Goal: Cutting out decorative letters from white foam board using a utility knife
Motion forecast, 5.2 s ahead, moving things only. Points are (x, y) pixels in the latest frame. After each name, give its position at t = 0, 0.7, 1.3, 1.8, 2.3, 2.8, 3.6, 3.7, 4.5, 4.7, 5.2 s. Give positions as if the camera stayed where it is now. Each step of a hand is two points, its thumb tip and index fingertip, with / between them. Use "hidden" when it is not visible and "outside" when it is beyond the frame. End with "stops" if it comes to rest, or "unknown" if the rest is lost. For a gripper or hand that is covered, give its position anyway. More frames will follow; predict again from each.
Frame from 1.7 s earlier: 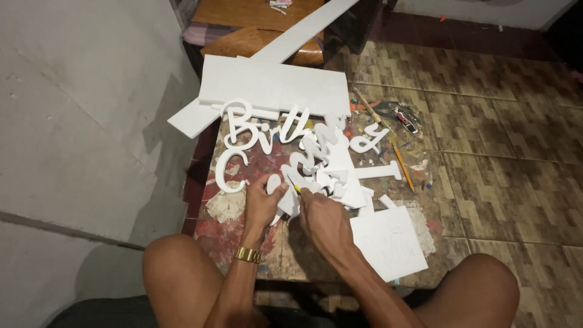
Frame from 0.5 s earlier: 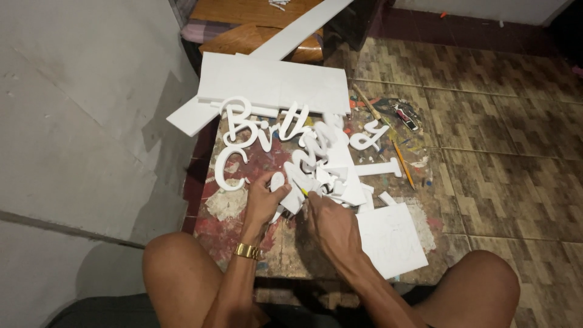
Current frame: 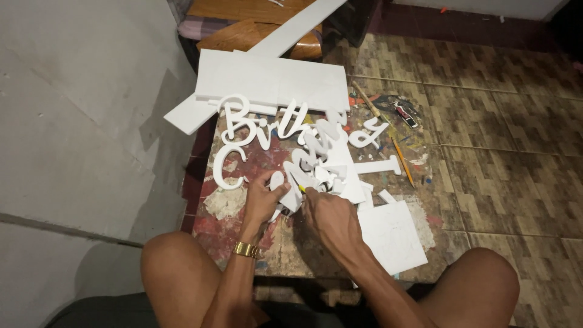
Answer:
white foam cursive word cutout: (308, 154) (307, 153) (306, 155) (294, 152) (292, 151) (272, 140) (296, 156) (297, 158) (291, 156) (284, 154) (292, 147)
yellow utility knife: (302, 190) (301, 193) (299, 193) (303, 194) (300, 196) (330, 222) (332, 172) (335, 173) (334, 195) (326, 192) (306, 203)
left hand: (289, 188)/(283, 176) (288, 187)/(283, 176) (289, 189)/(283, 177) (290, 193)/(282, 181) (289, 193)/(280, 183) (276, 183)/(272, 176) (289, 178)/(289, 178) (287, 177)/(288, 176) (279, 180)/(278, 173) (273, 173)/(272, 167) (280, 172)/(277, 167)
right hand: (309, 203)/(309, 196) (306, 206)/(309, 200) (303, 205)/(306, 203) (307, 208)/(308, 197) (307, 211)/(307, 198) (339, 239)/(340, 231) (319, 185)/(327, 180) (322, 185)/(330, 180) (321, 203)/(324, 201) (330, 203)/(319, 199) (305, 196)/(297, 198)

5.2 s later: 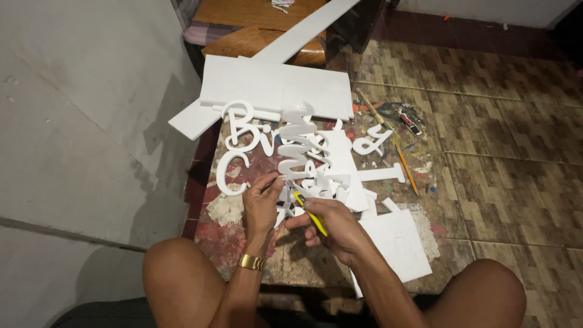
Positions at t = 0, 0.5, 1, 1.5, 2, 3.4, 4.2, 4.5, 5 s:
white foam cursive word cutout: (295, 155) (292, 157) (285, 155) (278, 150) (281, 151) (278, 150) (278, 150) (265, 152) (251, 154)
yellow utility knife: (309, 211) (311, 189) (333, 192) (330, 192) (314, 193) (312, 200) (310, 200) (309, 201) (305, 213)
left hand: (283, 179)/(280, 174) (284, 181)/(280, 175) (280, 179)/(274, 172) (294, 193)/(288, 188) (295, 195)/(287, 188) (290, 193)/(283, 187) (294, 192)/(284, 187) (294, 195)/(287, 191) (290, 188)/(282, 186)
right hand: (308, 204)/(300, 206) (314, 199)/(312, 197) (321, 202)/(329, 195) (330, 202)/(328, 199) (327, 208)/(317, 196) (325, 213)/(319, 209) (316, 212)/(315, 210) (318, 212)/(316, 213) (311, 223)/(313, 226)

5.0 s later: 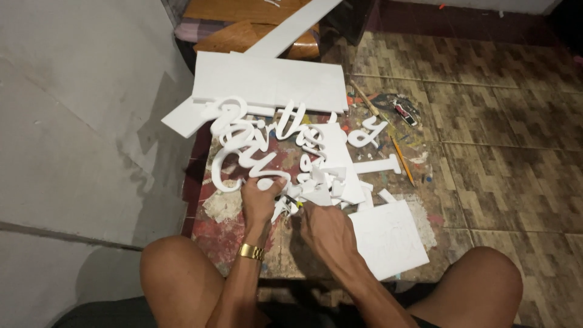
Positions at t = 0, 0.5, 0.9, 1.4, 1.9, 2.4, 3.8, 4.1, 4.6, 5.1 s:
white foam cursive word cutout: (242, 148) (234, 151) (241, 148) (247, 146) (245, 146) (245, 144) (235, 147) (228, 147) (223, 152) (229, 164)
yellow utility knife: (299, 204) (303, 185) (307, 181) (300, 177) (304, 179) (308, 182) (297, 188) (293, 188) (293, 190) (303, 181)
left hand: (283, 181)/(276, 178) (282, 179)/(275, 175) (286, 180)/(277, 177) (287, 184)/(280, 180) (289, 184)/(282, 180) (286, 185)/(280, 181) (277, 185)/(269, 180) (275, 185)/(265, 180) (279, 179)/(265, 174) (282, 180)/(268, 170)
right hand: (306, 214)/(308, 217) (310, 198)/(309, 188) (315, 195)/(311, 186) (316, 180)/(306, 180) (321, 182)/(308, 180) (322, 187)/(310, 185) (301, 200)/(302, 202) (297, 198)/(297, 203) (299, 201)/(296, 206) (306, 190)/(306, 188)

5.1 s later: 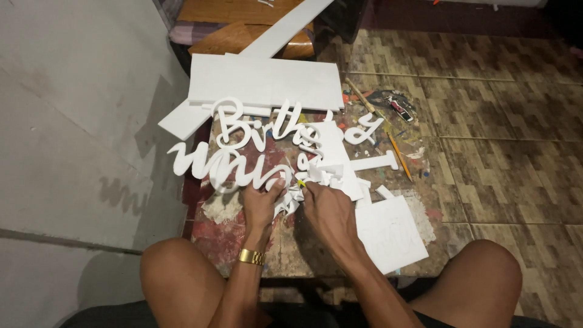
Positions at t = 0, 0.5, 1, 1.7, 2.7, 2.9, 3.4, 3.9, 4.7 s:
white foam cursive word cutout: (228, 168) (222, 171) (223, 174) (305, 158) (325, 165) (327, 164) (323, 163) (306, 169) (307, 177)
yellow utility knife: (302, 183) (296, 185) (294, 191) (364, 181) (340, 190) (340, 187) (333, 184) (345, 203) (357, 186)
left hand: (281, 183)/(267, 173) (278, 181)/(264, 172) (274, 182)/(266, 181) (290, 205)/(282, 184) (292, 201)/(286, 178) (278, 190)/(279, 173) (280, 194)/(278, 180) (258, 178)/(259, 171) (245, 167)/(248, 158)
right hand: (305, 193)/(305, 190) (297, 197)/(298, 201) (295, 200)/(296, 200) (355, 181)/(349, 184) (326, 187)/(339, 178) (328, 189)/(336, 177) (322, 185)/(331, 173) (334, 208)/(331, 200) (349, 196)/(351, 184)

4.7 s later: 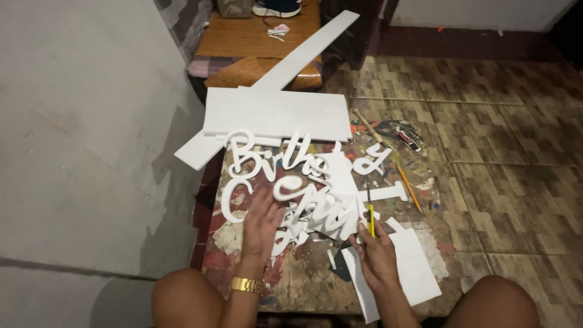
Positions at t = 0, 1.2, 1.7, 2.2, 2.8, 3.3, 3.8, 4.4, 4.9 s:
white foam cursive word cutout: (321, 208) (288, 252) (290, 254) (289, 252) (290, 253) (288, 249) stops
yellow utility knife: (371, 219) (327, 211) (325, 215) (328, 218) (327, 221) (325, 225) (325, 218) (324, 224) (320, 223)
left hand: (262, 200)/(264, 188) (304, 217)/(304, 215) (304, 216)/(305, 215) (304, 217)/(305, 214) (305, 216)/(304, 211) (303, 213)/(301, 204) (302, 213)/(301, 205) (300, 210)/(298, 203) (299, 208)/(293, 200)
right hand: (363, 229)/(364, 216) (343, 221)/(334, 211) (344, 225)/(334, 221) (348, 231)/(337, 222) (342, 238)/(334, 229) (336, 240)/(339, 242) (334, 231)/(333, 230) (336, 239)/(336, 241) (326, 234)/(329, 239)

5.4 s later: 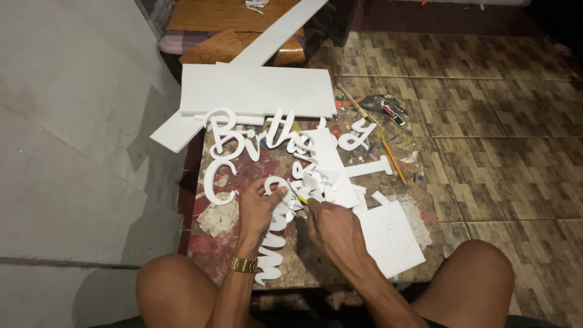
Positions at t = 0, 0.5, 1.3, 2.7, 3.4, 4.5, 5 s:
white foam cursive word cutout: (274, 230) (273, 227) (277, 224) (288, 237) stops
left hand: (283, 193)/(275, 180) (280, 190)/(273, 179) (276, 184)/(270, 176) (271, 190)/(270, 180) (277, 193)/(272, 182) (285, 194)/(283, 183) (285, 193)/(283, 183)
right hand: (310, 212)/(313, 213) (309, 214)/(312, 218) (301, 214)/(302, 218) (318, 217)/(313, 202) (306, 224)/(302, 215) (302, 217)/(304, 212) (312, 223)/(310, 219)

